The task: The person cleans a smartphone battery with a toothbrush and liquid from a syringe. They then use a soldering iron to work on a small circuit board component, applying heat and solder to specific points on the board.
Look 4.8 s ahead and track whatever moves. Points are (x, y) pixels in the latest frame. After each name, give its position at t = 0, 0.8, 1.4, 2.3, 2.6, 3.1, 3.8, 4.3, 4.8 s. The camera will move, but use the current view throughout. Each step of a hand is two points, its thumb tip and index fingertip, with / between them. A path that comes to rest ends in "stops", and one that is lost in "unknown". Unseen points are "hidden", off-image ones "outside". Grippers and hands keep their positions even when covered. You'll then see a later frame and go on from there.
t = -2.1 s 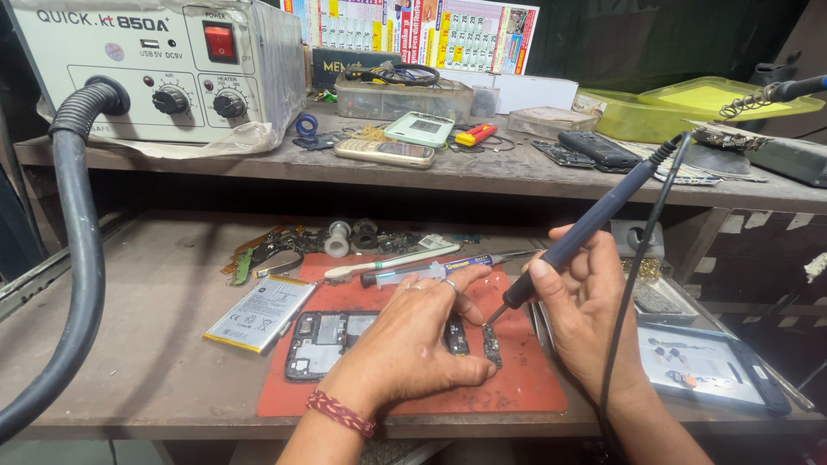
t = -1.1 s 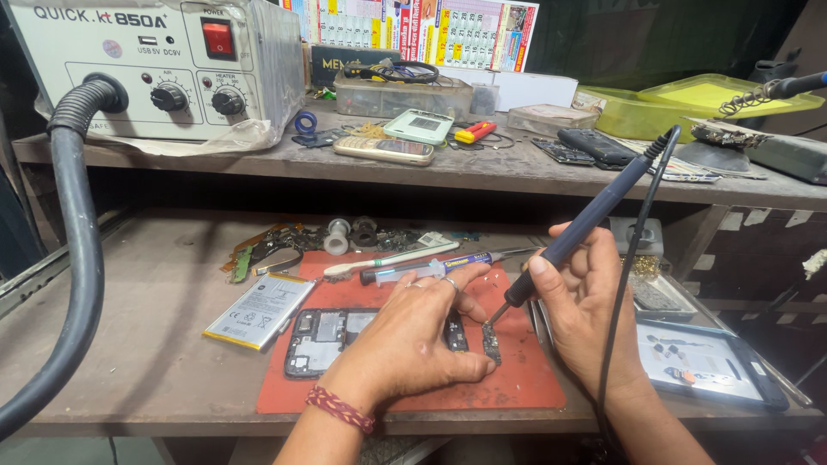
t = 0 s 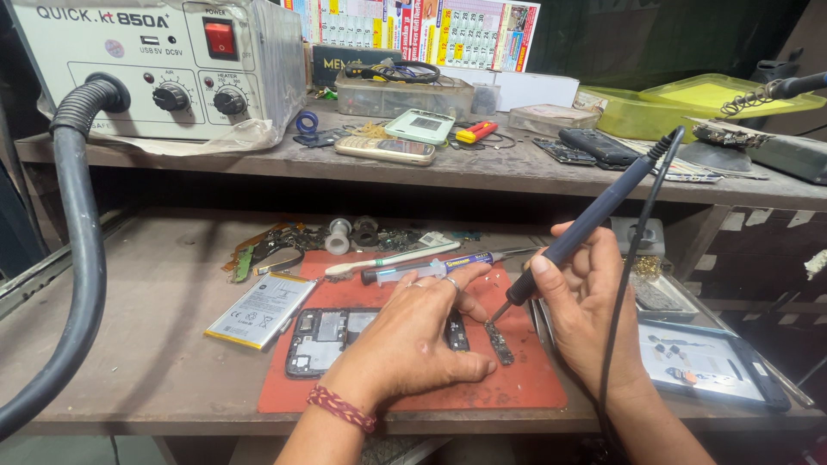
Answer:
dark blue-grey soldering iron: (585, 222) (590, 223) (588, 224) (595, 228) (608, 225) (608, 222) (602, 228) (597, 222) (575, 223)
left hand: (486, 373)/(483, 264) (485, 372)/(485, 264) (486, 374)/(485, 265) (487, 375)/(484, 267) (460, 300)/(473, 257) (432, 269)/(431, 239) (337, 295)/(352, 273) (312, 279)/(333, 267) (358, 322)/(350, 281)
right hand: (538, 260)/(555, 233) (541, 259)/(560, 233) (542, 258)/(561, 234) (552, 257)/(572, 233) (562, 251)/(580, 229) (557, 251)/(571, 228) (560, 255)/(574, 230) (557, 250)/(565, 225) (537, 251)/(544, 230)

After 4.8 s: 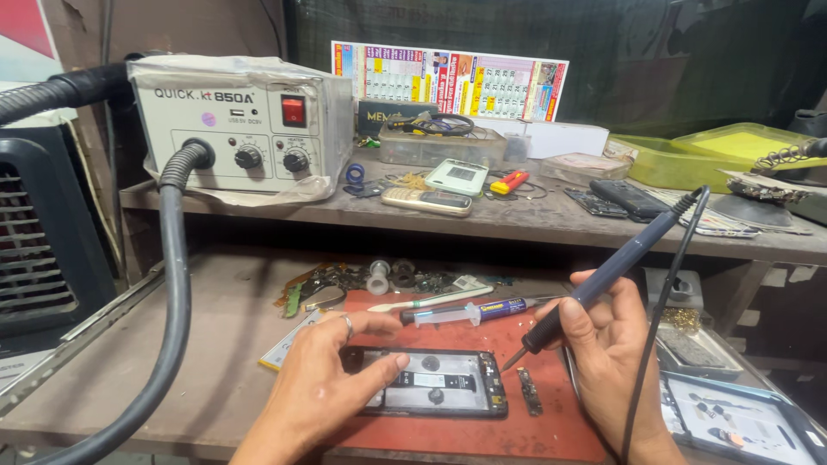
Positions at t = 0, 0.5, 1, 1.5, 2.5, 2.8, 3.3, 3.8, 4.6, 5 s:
dark blue-grey soldering iron: (603, 278) (611, 280) (633, 273) (624, 282) (616, 283) (616, 284) (611, 284) (611, 284) (629, 283) (638, 283)
opened black smartphone frame: (421, 382) (434, 376) (435, 372) (432, 373) (432, 374) (431, 375) (430, 376) (430, 377) (426, 382) (424, 385)
left hand: (399, 363)/(392, 323) (454, 421)/(456, 331) (453, 424)/(458, 315) (459, 422)/(459, 316) (457, 423)/(459, 318) (454, 426)/(458, 320) (453, 426)/(461, 318) (455, 428)/(462, 315) (454, 424)/(459, 318) (407, 317)/(423, 293)
right hand: (567, 303)/(573, 282) (574, 304)/(582, 283) (587, 296)/(598, 277) (577, 300)/(591, 280) (573, 302)/(582, 283) (572, 302)/(582, 284) (568, 304)/(579, 288) (567, 307)/(578, 287) (580, 300)/(593, 286) (588, 298)/(602, 284)

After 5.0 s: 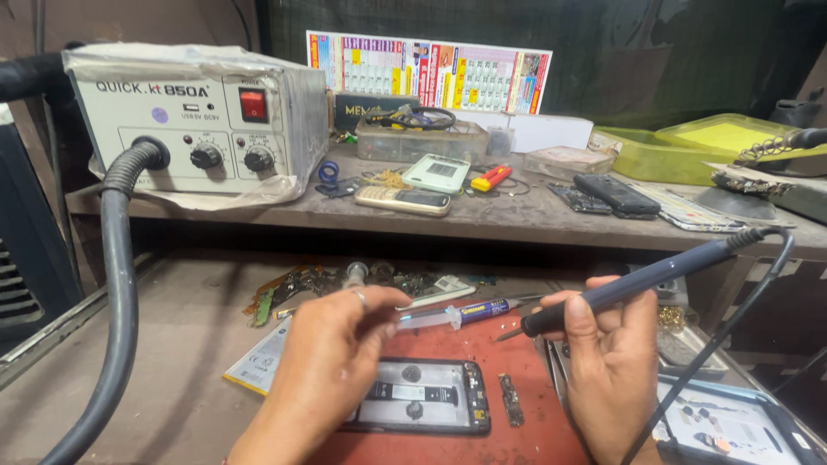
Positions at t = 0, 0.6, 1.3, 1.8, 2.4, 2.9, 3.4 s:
dark blue-grey soldering iron: (628, 285) (619, 298) (524, 255) (514, 265) (618, 261) (630, 327) (802, 260)
left hand: (385, 326)/(403, 301) (312, 286)/(320, 275) (314, 287)/(317, 281) (350, 286)/(349, 274) (431, 310)/(438, 294) (462, 331)/(470, 304) (462, 274)/(459, 265)
right hand: (576, 302)/(590, 286) (566, 312)/(572, 297) (490, 286)/(487, 264) (497, 293)/(497, 273) (609, 300)/(592, 271) (646, 338)/(618, 311) (790, 270)/(763, 259)

